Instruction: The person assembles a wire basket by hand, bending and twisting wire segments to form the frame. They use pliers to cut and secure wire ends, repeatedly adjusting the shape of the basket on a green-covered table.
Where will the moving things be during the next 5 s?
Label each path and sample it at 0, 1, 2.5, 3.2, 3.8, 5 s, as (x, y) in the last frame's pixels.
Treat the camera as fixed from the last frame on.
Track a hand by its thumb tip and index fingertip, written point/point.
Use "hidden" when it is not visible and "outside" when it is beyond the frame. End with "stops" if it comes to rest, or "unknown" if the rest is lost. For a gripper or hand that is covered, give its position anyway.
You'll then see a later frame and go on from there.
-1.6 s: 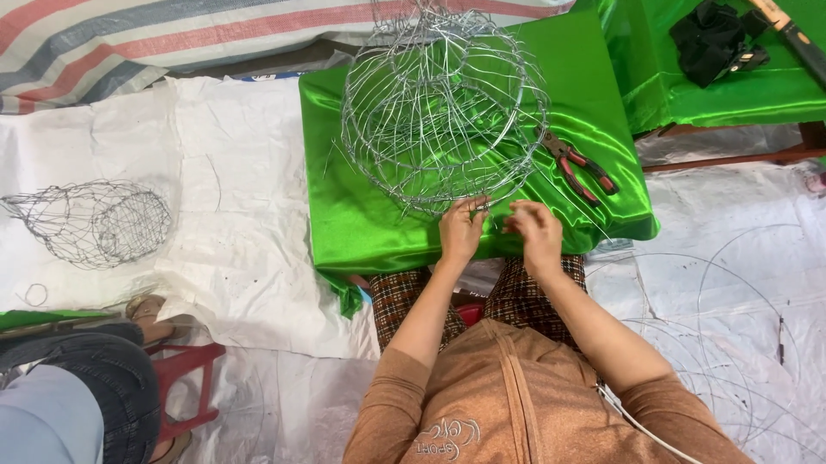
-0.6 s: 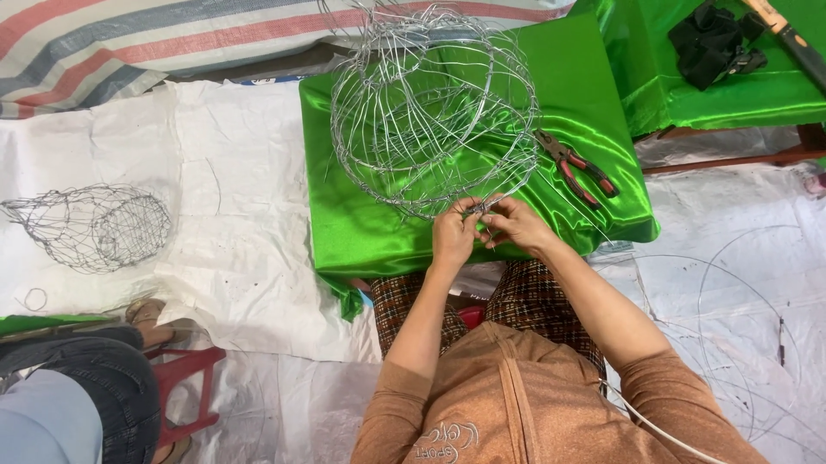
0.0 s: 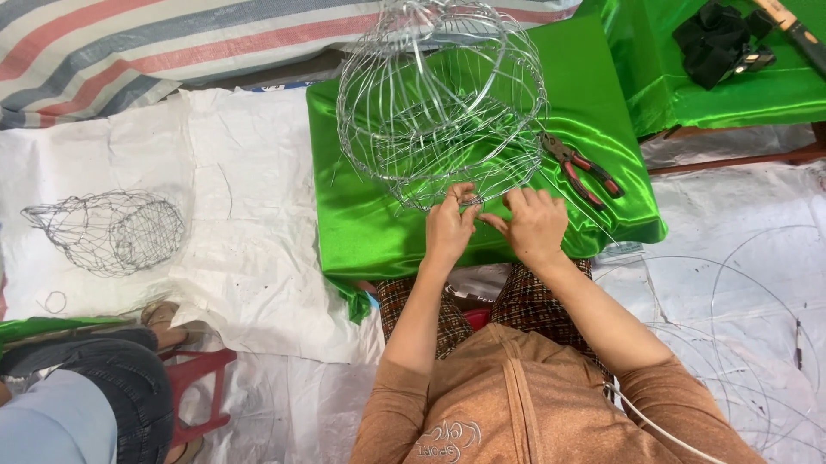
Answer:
large silver wire basket frame: (441, 101) (458, 90) (454, 62) (460, 52) (474, 42) (450, 84)
left hand: (476, 207)/(473, 189) (494, 193)/(478, 190) (488, 142)/(471, 132) (462, 170)/(465, 161) (487, 131)/(494, 129) (459, 190)/(458, 164)
right hand: (481, 218)/(508, 204) (491, 180)/(502, 187) (495, 138)/(512, 133) (498, 123)/(520, 122) (502, 120)/(526, 120) (495, 167)/(496, 170)

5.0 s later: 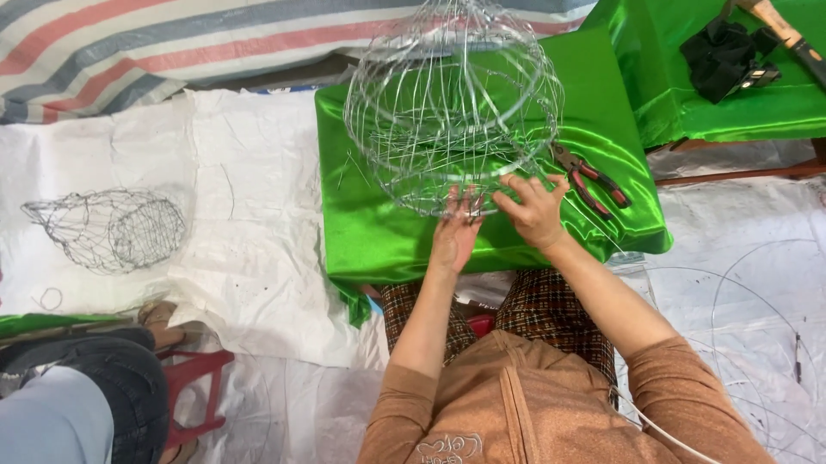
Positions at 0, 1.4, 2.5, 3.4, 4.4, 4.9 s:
large silver wire basket frame: (453, 106) (441, 143) (450, 148) (446, 140) (441, 137) (434, 137)
left hand: (459, 211)/(458, 184) (479, 231)/(484, 223) (452, 269)/(448, 256) (447, 233)/(450, 227) (442, 228)/(444, 226) (431, 194)/(425, 179)
right hand: (496, 190)/(496, 193) (495, 215)/(497, 190) (505, 244)/(504, 214) (493, 226)/(495, 214) (501, 174)/(506, 160) (463, 155)/(480, 114)

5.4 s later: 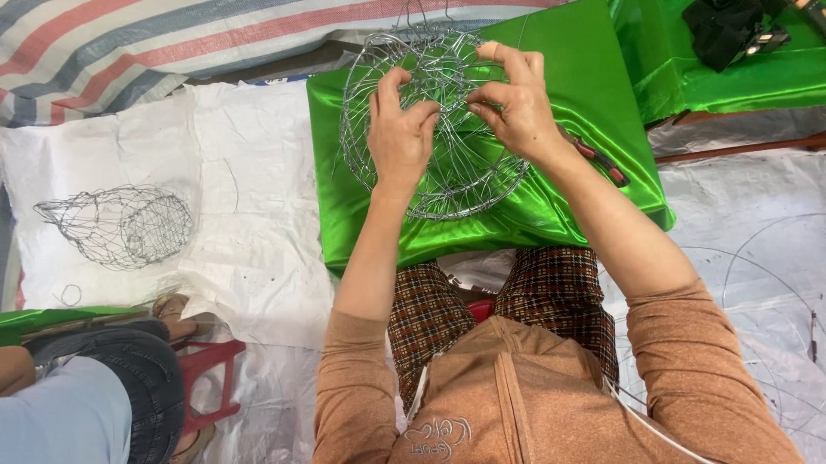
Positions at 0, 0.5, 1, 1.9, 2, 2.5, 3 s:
large silver wire basket frame: (436, 119) (437, 115) (437, 113) (436, 80) (436, 73) (432, 72) (446, 82)
left hand: (439, 109)/(437, 111) (440, 105)/(434, 103) (438, 102)/(438, 99) (416, 34)/(412, 32) (414, 28)/(410, 25) (417, 22)/(414, 18) (400, 170)/(378, 159)
right hand: (465, 105)/(470, 102) (484, 84)/(482, 69) (472, 155)/(501, 91) (540, 128)/(542, 117) (536, 126)/(536, 118) (517, 127)/(505, 129) (541, 121)/(525, 127)

